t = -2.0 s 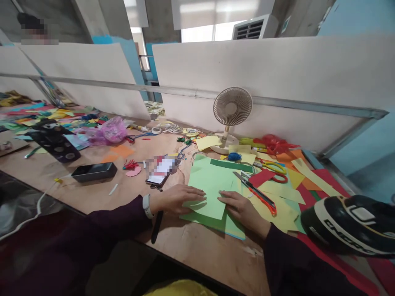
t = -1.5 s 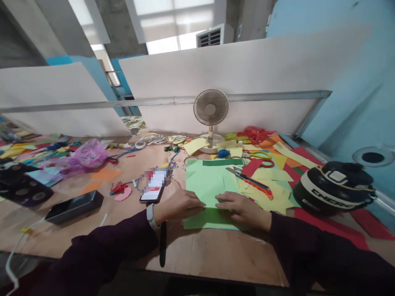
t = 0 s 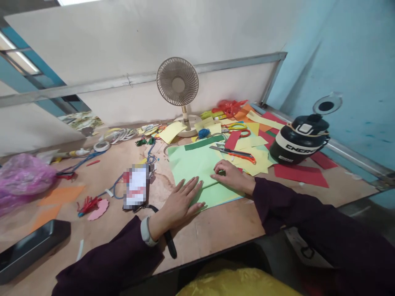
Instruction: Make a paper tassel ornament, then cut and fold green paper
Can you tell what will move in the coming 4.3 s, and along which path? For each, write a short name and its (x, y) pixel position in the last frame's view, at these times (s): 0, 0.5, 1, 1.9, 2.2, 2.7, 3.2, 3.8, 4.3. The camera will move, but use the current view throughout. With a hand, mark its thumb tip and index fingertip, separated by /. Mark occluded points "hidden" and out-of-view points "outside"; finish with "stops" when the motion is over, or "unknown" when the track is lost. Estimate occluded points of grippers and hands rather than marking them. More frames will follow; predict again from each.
left hand: (203, 205)/(204, 184) (204, 207)/(205, 185) (204, 207)/(205, 185) (205, 212)/(204, 185) (197, 229)/(198, 188) (212, 230)/(206, 185) (208, 239)/(200, 189) (194, 207)/(191, 187) (207, 194)/(196, 177)
right hand: (211, 175)/(216, 176) (212, 177)/(217, 177) (213, 178)/(217, 177) (210, 214)/(200, 184) (220, 214)/(208, 182) (224, 212)/(211, 181) (224, 212)/(212, 180) (225, 176)/(218, 164) (233, 159)/(233, 156)

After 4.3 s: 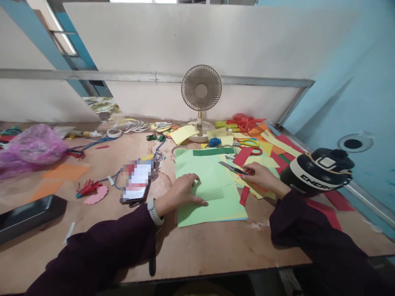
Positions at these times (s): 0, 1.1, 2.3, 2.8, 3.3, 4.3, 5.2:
black and orange utility knife: (242, 172) (242, 185) (239, 191) (232, 192) (236, 191) (227, 195) (220, 198)
left hand: (208, 206)/(199, 185) (200, 192)/(203, 176) (201, 198)/(212, 187) (200, 198)/(212, 188) (195, 191)/(207, 184) (192, 192)/(204, 188) (192, 193)/(204, 188)
right hand: (241, 175)/(241, 172) (238, 189)/(236, 186) (235, 195)/(230, 190) (232, 197)/(232, 195) (234, 197)/(232, 192) (228, 202)/(226, 196) (219, 205)/(218, 200)

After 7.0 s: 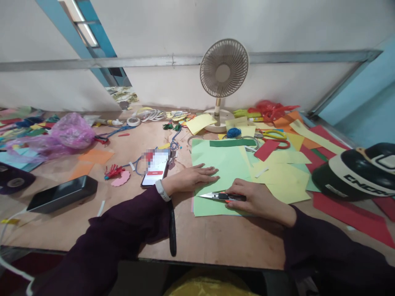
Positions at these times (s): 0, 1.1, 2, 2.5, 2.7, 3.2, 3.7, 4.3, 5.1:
light green paper sheet: (217, 183) (226, 185) (223, 180) (220, 178) (219, 173) (217, 191) (222, 199) (226, 183) (224, 184)
black and orange utility knife: (230, 197) (271, 168) stops
left hand: (209, 184)/(221, 180) (221, 185)/(218, 184) (222, 198)/(221, 168) (219, 176)/(220, 178) (215, 167)/(214, 176) (208, 186)/(204, 161) (215, 218)/(227, 201) (216, 201)/(226, 186) unknown
right hand: (229, 203)/(226, 198) (253, 176)/(240, 174) (245, 169)/(245, 164) (234, 188)/(225, 172) (236, 204)/(230, 172) (237, 200)/(221, 198) (240, 200)/(227, 198) (230, 183)/(241, 188) (232, 180)/(241, 186)

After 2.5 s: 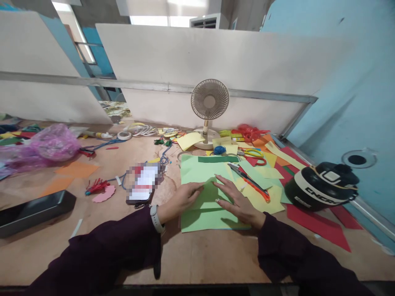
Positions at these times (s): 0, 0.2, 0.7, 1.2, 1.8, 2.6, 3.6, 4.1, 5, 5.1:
light green paper sheet: (207, 192) (206, 186) (204, 205) (209, 213) (212, 196) (211, 198) (213, 197) (213, 197) (208, 201) (207, 203)
left hand: (206, 190)/(207, 192) (202, 181)/(202, 190) (196, 200)/(193, 176) (202, 232)/(213, 214) (203, 215)/(213, 200) unknown
right hand: (220, 200)/(212, 185) (222, 217)/(215, 185) (222, 213)/(208, 211) (225, 214)/(213, 212) (217, 197)/(227, 201) (218, 194)/(226, 200) (222, 192)/(227, 197) (223, 191)/(227, 197) (215, 251)/(206, 202) (218, 249)/(210, 202)

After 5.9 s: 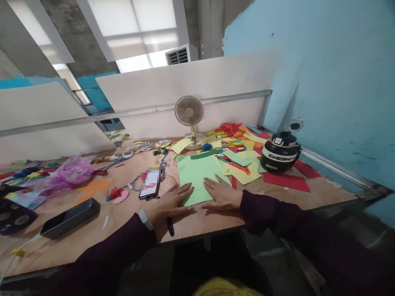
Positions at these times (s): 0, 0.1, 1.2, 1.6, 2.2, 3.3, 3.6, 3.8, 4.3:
light green paper sheet: (197, 188) (200, 188) (197, 176) (195, 173) (196, 172) (196, 173) (196, 173) (196, 173) hidden
black and orange utility knife: (235, 164) (235, 164) (231, 163) (223, 159) hidden (224, 171) (224, 172) (222, 174) (223, 169)
left hand: (193, 212)/(196, 189) (193, 211)/(195, 189) (196, 190)/(198, 173) (193, 182)/(194, 172) (194, 181)/(195, 172) unknown
right hand: (202, 209)/(202, 185) (209, 206)/(210, 184) (236, 166)/(236, 164) (222, 159)/(228, 165) unknown

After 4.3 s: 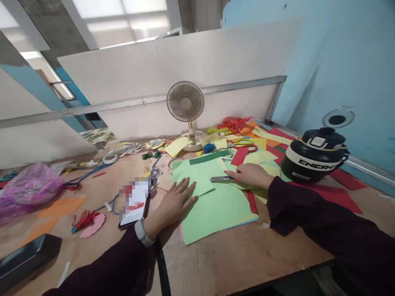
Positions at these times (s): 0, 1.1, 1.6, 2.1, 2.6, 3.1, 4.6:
right hand: (226, 171)/(242, 181) (226, 171)/(242, 181) (224, 174)/(241, 183) (224, 173)/(240, 180) (229, 169)/(245, 178) (226, 173)/(246, 182) (221, 181)/(238, 185)

